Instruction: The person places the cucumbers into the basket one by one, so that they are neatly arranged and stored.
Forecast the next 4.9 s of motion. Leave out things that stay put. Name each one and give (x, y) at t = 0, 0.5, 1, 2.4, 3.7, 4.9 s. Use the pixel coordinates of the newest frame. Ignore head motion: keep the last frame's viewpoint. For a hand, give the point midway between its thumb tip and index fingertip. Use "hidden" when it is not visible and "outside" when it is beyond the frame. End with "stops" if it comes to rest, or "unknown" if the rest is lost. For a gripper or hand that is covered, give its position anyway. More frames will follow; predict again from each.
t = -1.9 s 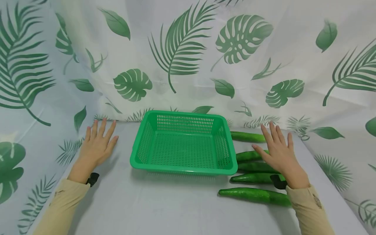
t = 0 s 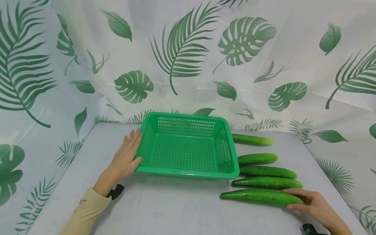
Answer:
green cucumber: (263, 196) (279, 184) (290, 155) (191, 112) (183, 136) (184, 136)
right hand: (289, 196) (310, 184) (324, 156) (219, 112) (206, 137) (294, 122)

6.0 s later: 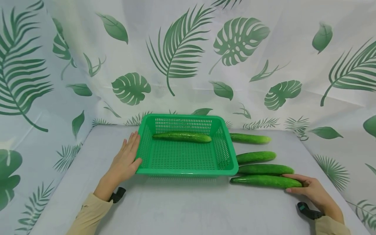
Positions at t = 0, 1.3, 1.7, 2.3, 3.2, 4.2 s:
green cucumber: (266, 181) (273, 126) (236, 112) (184, 125) (181, 142) (182, 145)
right hand: (289, 180) (298, 128) (262, 115) (208, 123) (203, 140) (240, 113)

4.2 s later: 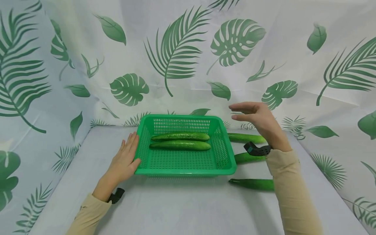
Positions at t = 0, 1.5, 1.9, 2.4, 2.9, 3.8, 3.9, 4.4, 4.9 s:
green cucumber: (262, 185) (267, 185) (268, 184) (279, 170) (291, 136) (204, 112) (196, 117) (184, 140) (182, 149)
right hand: (237, 112) (293, 184) (295, 184) (306, 171) (318, 138) (234, 111) (226, 116) (211, 140) (207, 147)

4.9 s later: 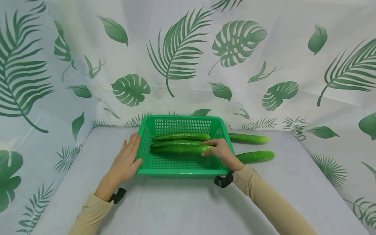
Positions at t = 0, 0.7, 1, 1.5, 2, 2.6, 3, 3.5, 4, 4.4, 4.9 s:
green cucumber: (251, 157) (251, 157) (251, 157) (251, 157) (251, 157) (250, 155) (251, 156) (264, 156) (278, 144) (276, 125) (241, 113)
right hand: (208, 148) (210, 146) (217, 138) (261, 127) (273, 137) (267, 155) (268, 156) (280, 157) (301, 149) (302, 134) (267, 120)

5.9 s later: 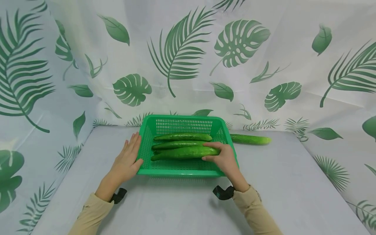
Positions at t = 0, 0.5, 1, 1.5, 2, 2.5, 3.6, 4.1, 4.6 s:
green cucumber: (186, 153) (186, 156) (184, 164) stops
green cucumber: (248, 139) (248, 139) (248, 139) (248, 139) (248, 139) (248, 139) (251, 136) (269, 126) (268, 111)
right hand: (209, 150) (210, 153) (212, 155) (213, 150) (240, 131) (265, 118) (268, 140) (291, 130) (294, 119)

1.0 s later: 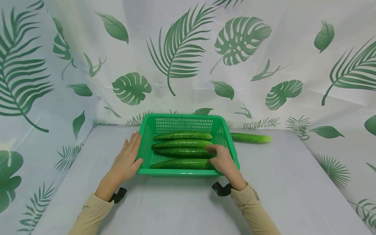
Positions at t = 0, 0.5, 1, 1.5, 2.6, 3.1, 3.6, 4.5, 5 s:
green cucumber: (248, 138) (248, 138) (248, 138) (248, 138) (252, 135) (270, 125) (269, 110) (192, 147) (187, 162)
right hand: (213, 154) (214, 149) (241, 130) (266, 117) (269, 139) (293, 129) (296, 118) (221, 146) (212, 161)

